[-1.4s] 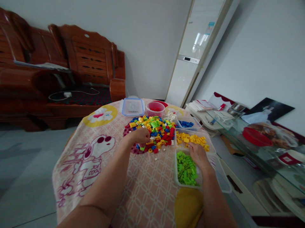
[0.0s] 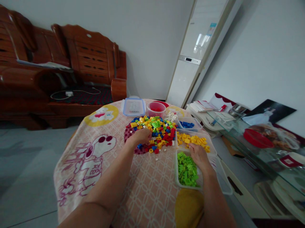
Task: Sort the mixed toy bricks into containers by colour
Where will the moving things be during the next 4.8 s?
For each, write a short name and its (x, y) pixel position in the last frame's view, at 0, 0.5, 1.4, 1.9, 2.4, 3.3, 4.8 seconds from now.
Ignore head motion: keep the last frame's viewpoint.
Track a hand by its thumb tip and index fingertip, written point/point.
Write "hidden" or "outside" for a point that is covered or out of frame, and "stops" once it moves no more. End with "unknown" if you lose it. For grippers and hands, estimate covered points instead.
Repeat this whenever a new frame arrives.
left hand: (147, 144)/(149, 141) (157, 136)/(159, 137) (160, 132)/(163, 130) (160, 137)/(160, 137) (161, 135)/(162, 136) (176, 143)/(179, 141) (172, 139)/(173, 139)

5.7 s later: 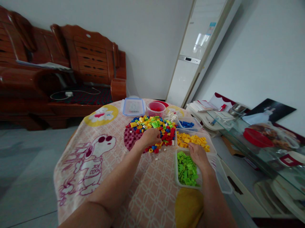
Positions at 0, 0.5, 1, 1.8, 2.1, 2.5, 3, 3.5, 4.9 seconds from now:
left hand: (160, 140)/(159, 140) (160, 141)/(160, 141) (177, 142)/(179, 139) (161, 142)/(163, 143) (158, 142)/(161, 142) (160, 143)/(161, 142) (165, 138)/(166, 139) (177, 143)/(179, 142) (154, 140)/(156, 141)

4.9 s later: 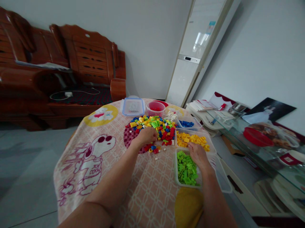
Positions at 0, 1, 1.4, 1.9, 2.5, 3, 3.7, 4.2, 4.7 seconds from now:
left hand: (154, 139)/(156, 140) (159, 146)/(160, 147) (160, 146)/(161, 148) (162, 143)/(164, 144) (177, 143)/(179, 140) (158, 137)/(159, 138) (164, 141)/(166, 143) (177, 143)/(180, 140) (156, 145)/(158, 148)

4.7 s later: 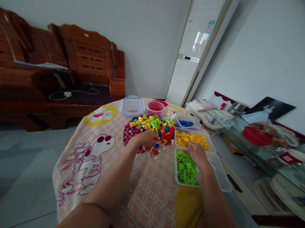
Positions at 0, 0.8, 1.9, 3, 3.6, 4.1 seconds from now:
left hand: (155, 145)/(158, 147) (152, 146)/(156, 147) (154, 145)/(159, 145) (152, 134)/(152, 135) (147, 141)/(148, 141) (152, 142)/(150, 139)

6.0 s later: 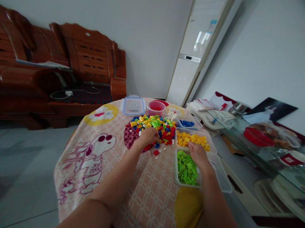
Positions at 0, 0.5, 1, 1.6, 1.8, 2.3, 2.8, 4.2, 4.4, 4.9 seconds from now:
left hand: (156, 140)/(157, 138) (155, 140)/(157, 141) (159, 139)/(160, 140) (161, 138)/(163, 138) (167, 139)/(169, 139) (166, 138)/(170, 137) (155, 139)/(156, 139) (160, 135)/(162, 136) (157, 138)/(159, 138) (158, 141)/(160, 141)

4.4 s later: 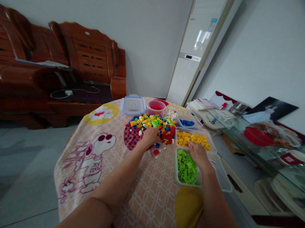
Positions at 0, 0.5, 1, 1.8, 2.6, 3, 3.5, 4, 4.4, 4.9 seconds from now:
bunch of lime green bricks: (155, 123) (155, 123) (155, 123) (155, 123) (155, 123) (155, 123) (156, 123) (160, 134) (159, 134) (169, 137)
left hand: (157, 138)/(159, 138) (158, 140)/(160, 141) (173, 140)/(174, 139) (164, 142)/(166, 142) (167, 141)/(169, 141) (178, 143)/(180, 139) (156, 128)/(157, 119) (160, 139)/(164, 132) (159, 139)/(163, 132) (169, 141)/(171, 137)

